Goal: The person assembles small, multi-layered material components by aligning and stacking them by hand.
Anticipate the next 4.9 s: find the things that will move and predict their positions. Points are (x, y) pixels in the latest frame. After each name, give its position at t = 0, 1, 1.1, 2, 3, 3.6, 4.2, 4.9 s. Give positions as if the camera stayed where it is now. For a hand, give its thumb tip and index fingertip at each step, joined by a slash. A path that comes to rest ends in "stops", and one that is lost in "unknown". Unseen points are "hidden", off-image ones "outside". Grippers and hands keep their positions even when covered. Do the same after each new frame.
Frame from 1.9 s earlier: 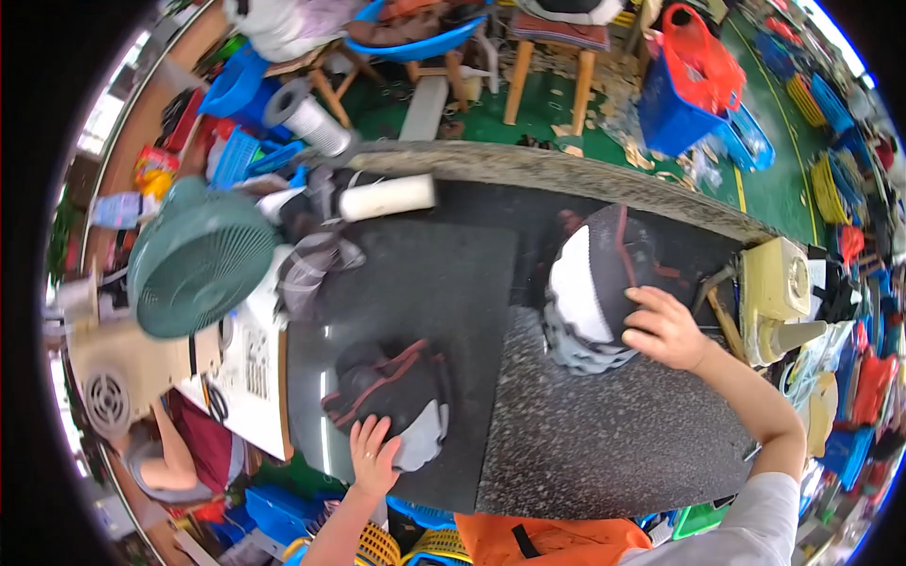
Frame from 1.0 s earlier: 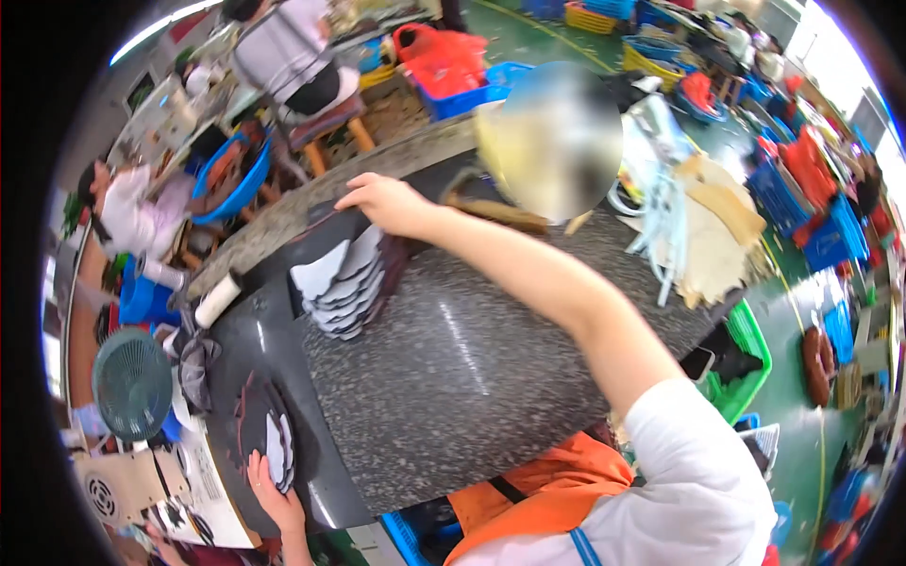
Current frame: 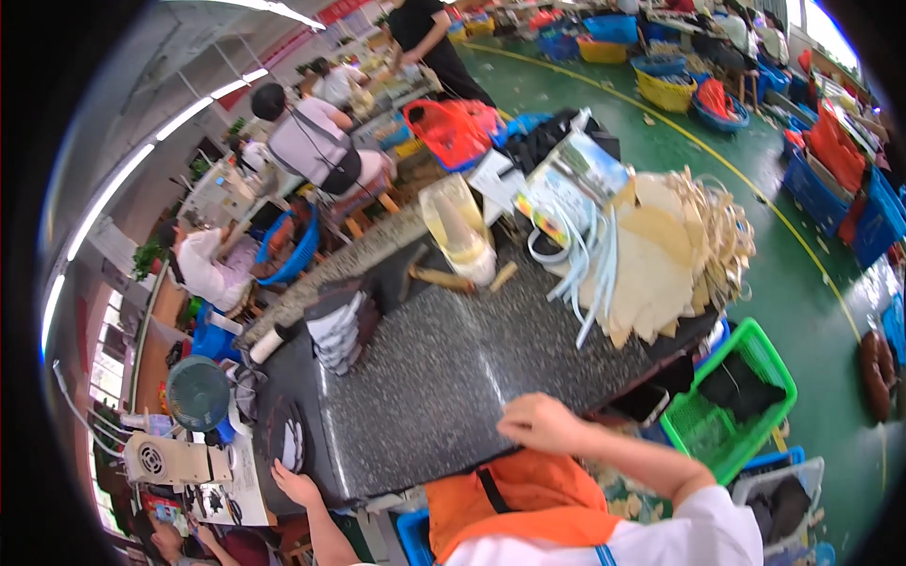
bunch of light blue strips: (583, 262) (630, 221) (634, 218) (595, 186) (608, 186) stops
wooden-handled hammer: (439, 279) (439, 279) (439, 279) (439, 279) (602, 273) (608, 268) stops
left hand: (293, 479)/(276, 461) (299, 488)/(282, 468) (298, 489)/(282, 469) (299, 488)/(282, 467) (272, 477)/(251, 458) outside unknown
right hand: (507, 435)/(511, 430) (623, 184)/(627, 172) (625, 172)/(629, 160) (576, 204)/(579, 190) (590, 281)/(579, 264) (523, 351)/(518, 342) (514, 351)/(515, 344) (540, 349)/(539, 344)

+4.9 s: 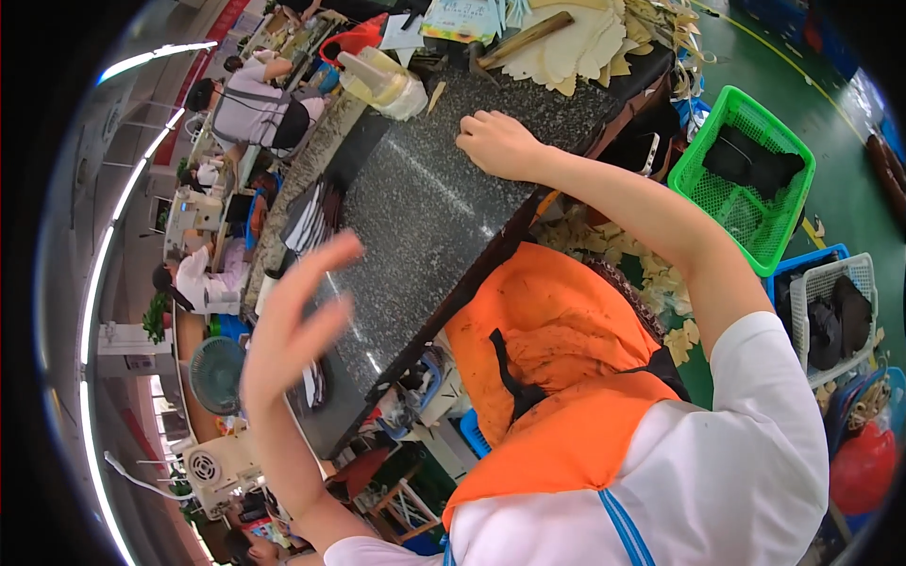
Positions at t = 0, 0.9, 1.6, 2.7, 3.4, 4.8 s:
bundle of brown film-backed linings: hidden (269, 368) (349, 309) (375, 174) stops
bundle of brown film-backed linings: hidden (248, 358) (249, 347) (377, 282) (388, 237) (432, 237)
left hand: (353, 309)/(354, 247) (262, 378)/(255, 380) (266, 329)/(260, 335) (372, 301)/(367, 285) (394, 271)/(389, 256) (386, 256)/(388, 242)
right hand: (476, 154)/(474, 150) (462, 188)/(438, 162) (467, 180)/(444, 158) (379, 228)/(353, 214) (373, 243)/(379, 242) (417, 224)/(417, 210)

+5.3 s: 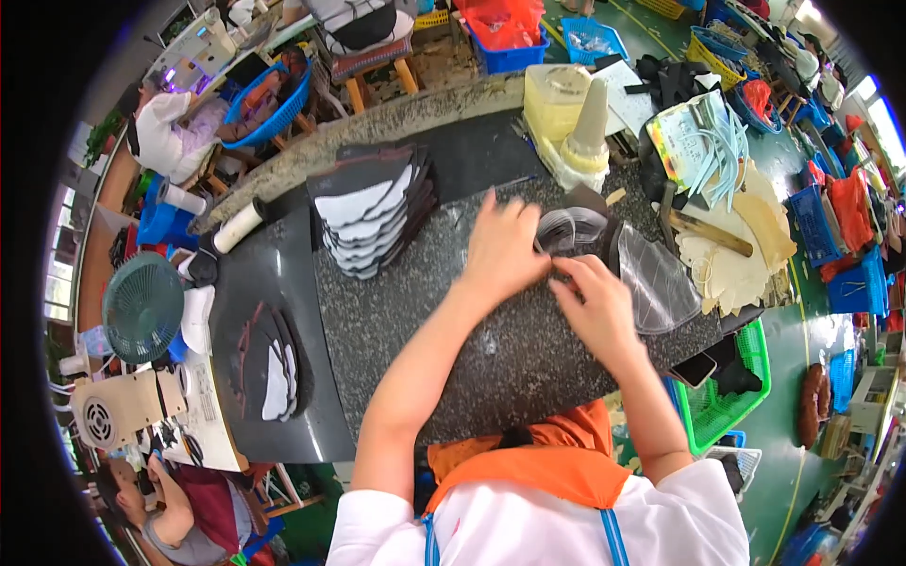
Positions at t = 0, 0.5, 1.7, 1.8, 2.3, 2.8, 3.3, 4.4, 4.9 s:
bundle of brown film-backed linings: (569, 233) (512, 318) (466, 308) (488, 300) (498, 316) (789, 256) (649, 260) stops
black and white shoe upper: hidden hidden hidden hidden (259, 368) (259, 368) (256, 366) (459, 342) (459, 342)
brown lining piece: hidden hidden hidden hidden hidden hidden (649, 261) (564, 369) (561, 345)
left hand: (542, 254)/(539, 217) (521, 363)/(495, 326) (486, 335)/(468, 306) (497, 332)/(474, 299) (492, 338)/(469, 294) (493, 348)/(467, 305) (312, 384)/(283, 364) (533, 371)/(531, 349) (461, 218)/(452, 212)
right hand: (565, 284)/(572, 266) (542, 334)/(544, 318) (546, 388)/(541, 324) (503, 366)/(520, 285) (549, 301)/(530, 293) (778, 296)/(790, 301) (651, 302)/(651, 273) (540, 358)/(536, 357) (554, 341)/(552, 344)

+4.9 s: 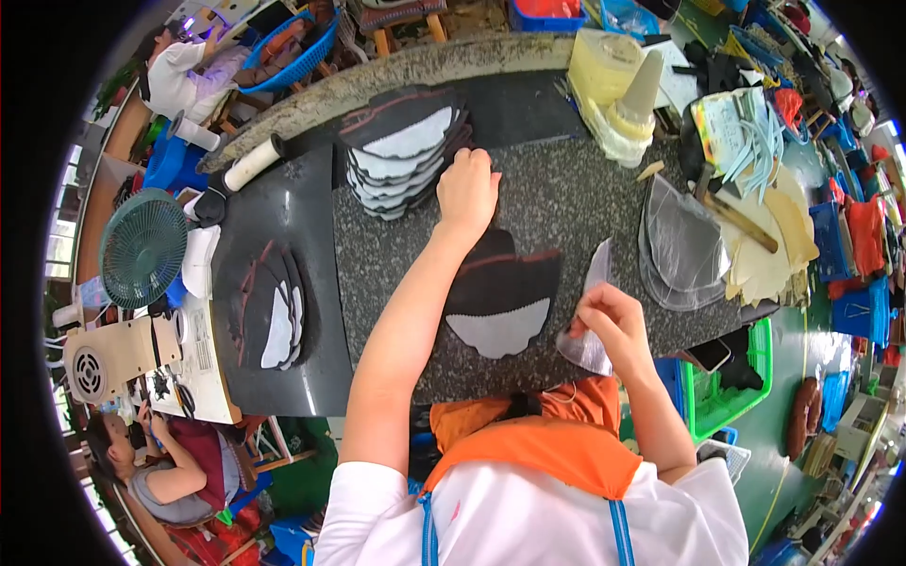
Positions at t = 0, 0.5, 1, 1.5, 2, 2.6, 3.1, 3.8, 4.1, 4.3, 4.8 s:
brown lining piece: (592, 314) (672, 289) (637, 296) (623, 304) (619, 309) (572, 290) (568, 257) (504, 292) (497, 313) (500, 326) (496, 323)
left hand: (497, 174)/(489, 166) (584, 410)/(601, 400) unknown
right hand: (585, 309)/(582, 312) (698, 294)/(693, 296) (652, 301)/(648, 302) (638, 287)/(633, 292) (617, 301)/(612, 303) (565, 319)/(566, 321) (584, 261)/(588, 245) (677, 345)/(671, 323) (749, 523)/(752, 487) outside/(790, 561) unknown

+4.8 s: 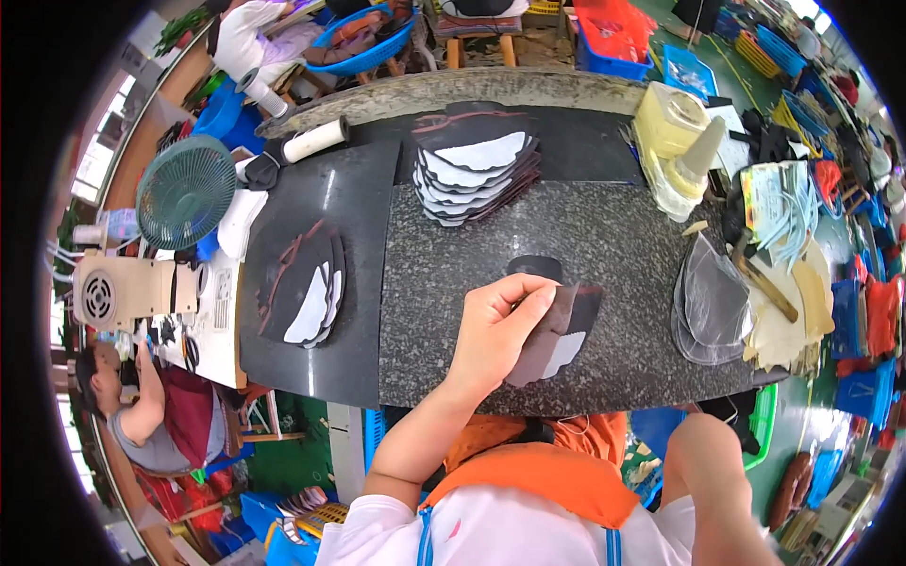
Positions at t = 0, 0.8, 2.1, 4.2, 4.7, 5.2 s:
brown lining piece: (541, 337) (573, 349) (531, 327) stops
left hand: (552, 289)/(564, 287) (528, 319)/(561, 315) (506, 322)/(508, 318) outside outside outside

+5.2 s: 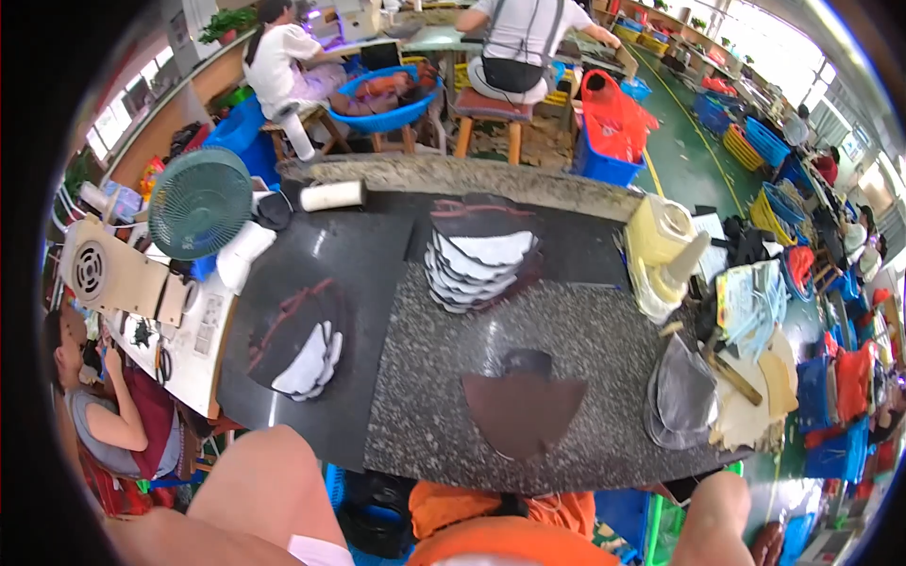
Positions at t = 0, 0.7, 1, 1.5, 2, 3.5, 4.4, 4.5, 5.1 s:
black and white shoe upper: hidden hidden hidden (496, 233) (502, 243) (550, 388) stops
brown lining piece: hidden hidden hidden (692, 381) (692, 383) (584, 411) (580, 423) (570, 436) (569, 465)

